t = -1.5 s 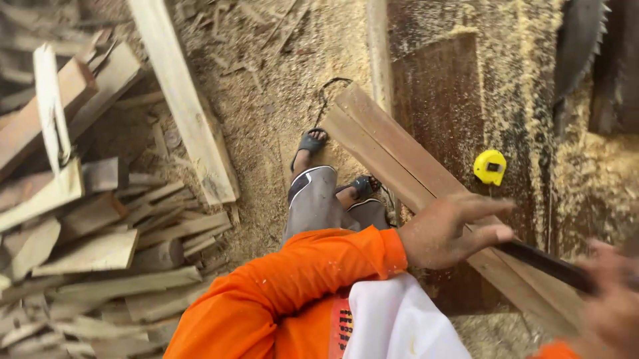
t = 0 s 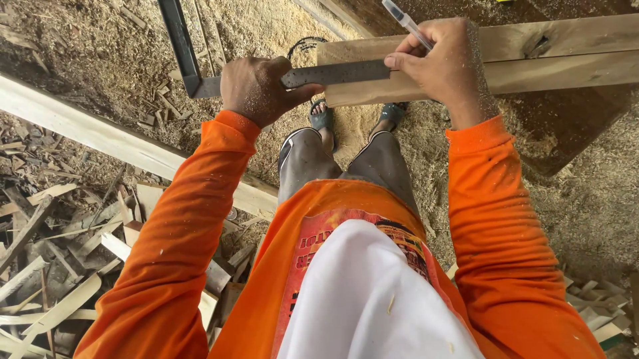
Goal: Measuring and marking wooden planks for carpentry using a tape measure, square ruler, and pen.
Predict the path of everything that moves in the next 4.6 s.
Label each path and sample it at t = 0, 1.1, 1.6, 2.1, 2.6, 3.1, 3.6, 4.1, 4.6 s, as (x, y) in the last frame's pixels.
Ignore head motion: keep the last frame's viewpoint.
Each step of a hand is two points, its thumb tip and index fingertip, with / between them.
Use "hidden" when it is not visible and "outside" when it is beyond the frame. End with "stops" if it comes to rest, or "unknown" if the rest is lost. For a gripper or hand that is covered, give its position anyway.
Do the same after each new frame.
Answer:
metal try square with black handle: (295, 78) (294, 79) (288, 79) (290, 78) (404, 85) (388, 37) (368, 29) (366, 34) (366, 38)
clear ballpoint pen: (409, 26) (447, 80) (403, 89) (404, 86) (489, 37) outside outside (376, 5) (358, 15)
left hand: (321, 92)/(276, 87) (320, 92)/(279, 87) (319, 91)/(279, 84) (320, 89)/(280, 84) (376, 126)/(384, 165) (387, 118)/(392, 117) (385, 95)/(391, 92) stops
right hand: (387, 58)/(401, 56) (398, 60)/(396, 64) (359, 80)/(361, 83) (360, 76)/(364, 83) (425, 55)/(425, 61) outside outside (355, 52)/(351, 52) (343, 61)/(341, 61)

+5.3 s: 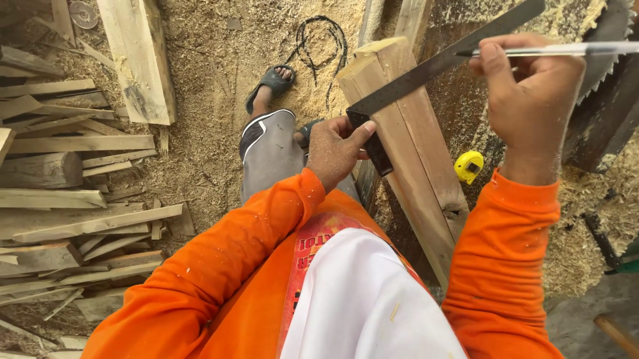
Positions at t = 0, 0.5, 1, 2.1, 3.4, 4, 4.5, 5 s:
metal try square with black handle: (424, 72) (436, 109) (436, 111) (434, 111) (495, 231) (480, 334) (557, 296) (546, 238)
clear ballpoint pen: (549, 50) (484, 115) (476, 114) (589, 71) (468, 224) (418, 312) (560, 286) (562, 264)
yellow tape measure: (469, 166) (469, 166) (469, 166) (469, 166) (469, 166) (469, 166) (457, 146) (476, 215)
left hand: (371, 127)/(373, 134) (385, 157)/(385, 164) (385, 159)/(386, 161) (385, 158)/(386, 163) (373, 231)/(409, 217) (419, 285)/(452, 285) (454, 159)/(464, 143) (500, 214)/(492, 213)
right hand: (488, 40)/(484, 44) (440, 112)/(436, 107) (432, 113)/(427, 108) (534, 88)/(517, 94) (445, 224)/(433, 206) (404, 286)/(390, 293) (519, 283)/(517, 284) (539, 266)/(529, 258)

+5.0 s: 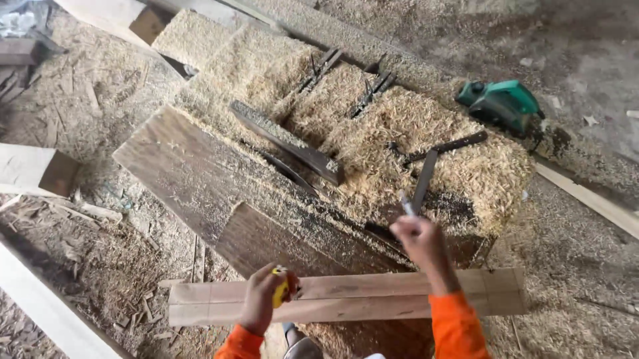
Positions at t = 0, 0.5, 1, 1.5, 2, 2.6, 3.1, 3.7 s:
clear ballpoint pen: (408, 209) (402, 284) (557, 335) outside outside outside outside outside
yellow tape measure: (283, 286) (352, 304) (346, 353) outside outside outside outside outside
left hand: (283, 272)/(297, 269) (372, 319)/(358, 272) (334, 345)/(335, 345) outside outside outside outside outside
right hand: (397, 231)/(403, 230) (381, 306)/(385, 302) (504, 330)/(504, 314) outside outside outside outside outside

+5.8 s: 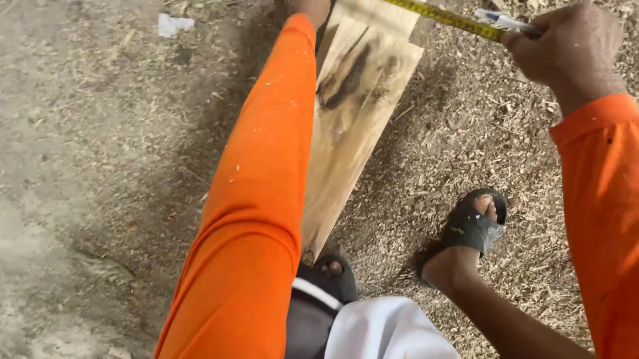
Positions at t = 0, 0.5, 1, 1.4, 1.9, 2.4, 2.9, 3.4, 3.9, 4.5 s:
clear ballpoint pen: (507, 22) (489, 57) (493, 92) outside outside hidden hidden outside outside outside
yellow tape measure: (529, 42) (508, 72) (518, 107) outside outside hidden outside outside outside outside
right hand: (509, 36)/(532, 34) (492, 64)/(510, 63) (494, 105)/(505, 96) outside unknown

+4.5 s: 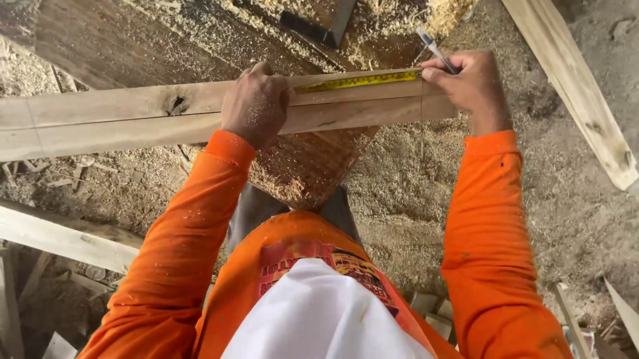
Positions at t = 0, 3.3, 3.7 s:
yellow tape measure: (270, 95) outside (61, 121)
left hand: (288, 87)/(283, 92) (14, 103)/(7, 106) (27, 105)/(21, 121)

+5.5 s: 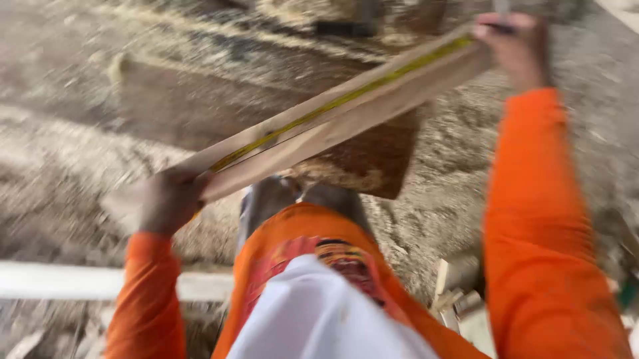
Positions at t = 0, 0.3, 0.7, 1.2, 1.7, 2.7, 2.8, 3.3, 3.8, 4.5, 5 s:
clear ballpoint pen: (501, 12) (445, 41) (361, 85) (239, 148) (194, 166) (191, 168) (193, 168) (192, 163) (191, 166) (187, 179) (191, 153)
yellow tape measure: (190, 194) (128, 208) (136, 210) (143, 196) (156, 190) (153, 191) (153, 189) (132, 206) (128, 224) (133, 220) (134, 218)
left hand: (209, 176)/(209, 184) (158, 185)/(152, 197) (153, 187)/(142, 195) (164, 185)/(140, 186) (170, 180)/(144, 180) (165, 179)/(140, 178) (167, 180)/(141, 179) (151, 191)/(130, 196) (140, 195)/(122, 203) (143, 192)/(117, 196) (143, 192)/(117, 189)

